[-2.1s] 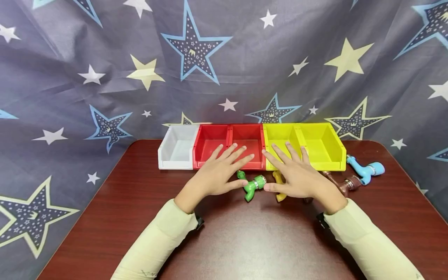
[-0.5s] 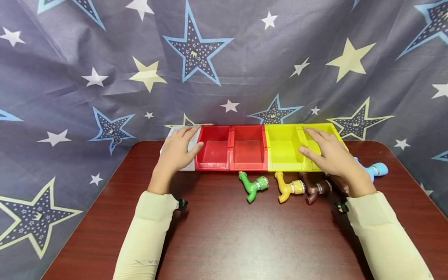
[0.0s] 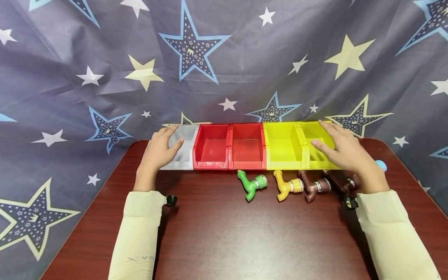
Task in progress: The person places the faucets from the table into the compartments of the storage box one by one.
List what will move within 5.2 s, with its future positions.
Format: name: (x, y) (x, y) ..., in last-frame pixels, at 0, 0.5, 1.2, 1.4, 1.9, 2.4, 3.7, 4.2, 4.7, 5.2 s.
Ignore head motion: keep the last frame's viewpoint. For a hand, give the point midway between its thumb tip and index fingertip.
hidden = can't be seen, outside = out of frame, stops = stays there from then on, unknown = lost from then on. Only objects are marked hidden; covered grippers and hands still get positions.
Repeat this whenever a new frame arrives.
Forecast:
light blue faucet: (379, 166) (379, 166) (379, 166) (379, 166) (379, 166) (379, 166) (364, 165) (368, 150) (354, 139) (331, 139)
left hand: (176, 132) (163, 135) (158, 143) stops
right hand: (309, 131) (322, 129) (342, 141) (347, 147) (352, 156) (353, 168) (352, 175) (355, 160) (341, 150) (319, 149)

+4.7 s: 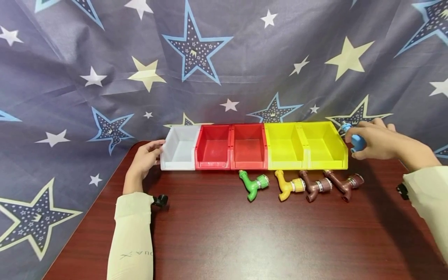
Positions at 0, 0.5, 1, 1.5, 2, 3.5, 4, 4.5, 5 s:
light blue faucet: (355, 138) (332, 138) (320, 143) (314, 145) (314, 150) (319, 150) stops
right hand: (341, 150) (320, 149) (308, 152) (303, 154) (303, 155) (319, 161) (329, 178) (331, 191) (332, 196)

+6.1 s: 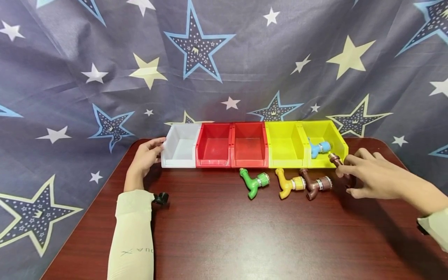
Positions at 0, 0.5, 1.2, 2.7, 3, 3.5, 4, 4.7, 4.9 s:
brown faucet: (344, 170) (335, 158) (305, 148) (279, 141) (278, 143) (277, 147) stops
right hand: (335, 185) (327, 173) (298, 161) (270, 151) stops

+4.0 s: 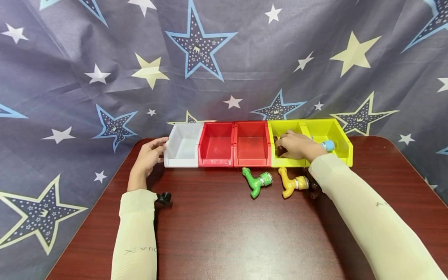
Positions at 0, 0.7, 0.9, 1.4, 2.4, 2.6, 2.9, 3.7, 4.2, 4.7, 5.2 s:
brown faucet: (314, 184) (314, 184) (314, 184) (314, 184) (314, 184) (314, 184) (314, 184) (314, 184) (320, 184) (323, 185) (324, 186)
right hand: (273, 155) (273, 154) (272, 153) (275, 152) (292, 169) (296, 173) (301, 177) (302, 186) (307, 189) (312, 195) (314, 196)

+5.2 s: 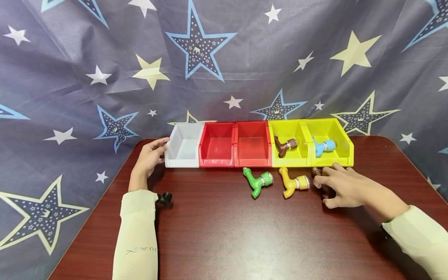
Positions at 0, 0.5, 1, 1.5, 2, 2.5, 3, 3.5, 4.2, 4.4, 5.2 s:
brown faucet: (325, 186) (325, 173) (316, 162) (297, 155) (280, 148) (263, 142) (252, 139) (247, 141) (246, 145) stops
right hand: (315, 196) (315, 186) (308, 176) (291, 168) (275, 161) (258, 153) (245, 149) (240, 151) (239, 154) stops

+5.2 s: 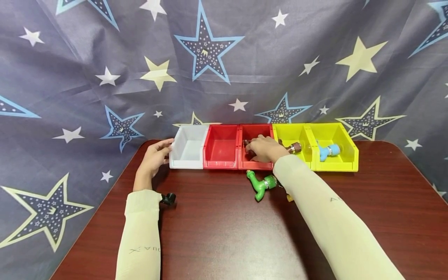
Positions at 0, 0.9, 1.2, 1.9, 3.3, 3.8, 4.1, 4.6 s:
right hand: (244, 158) (246, 150) (252, 152) (261, 156) (297, 149) (309, 146) (319, 143) (339, 137)

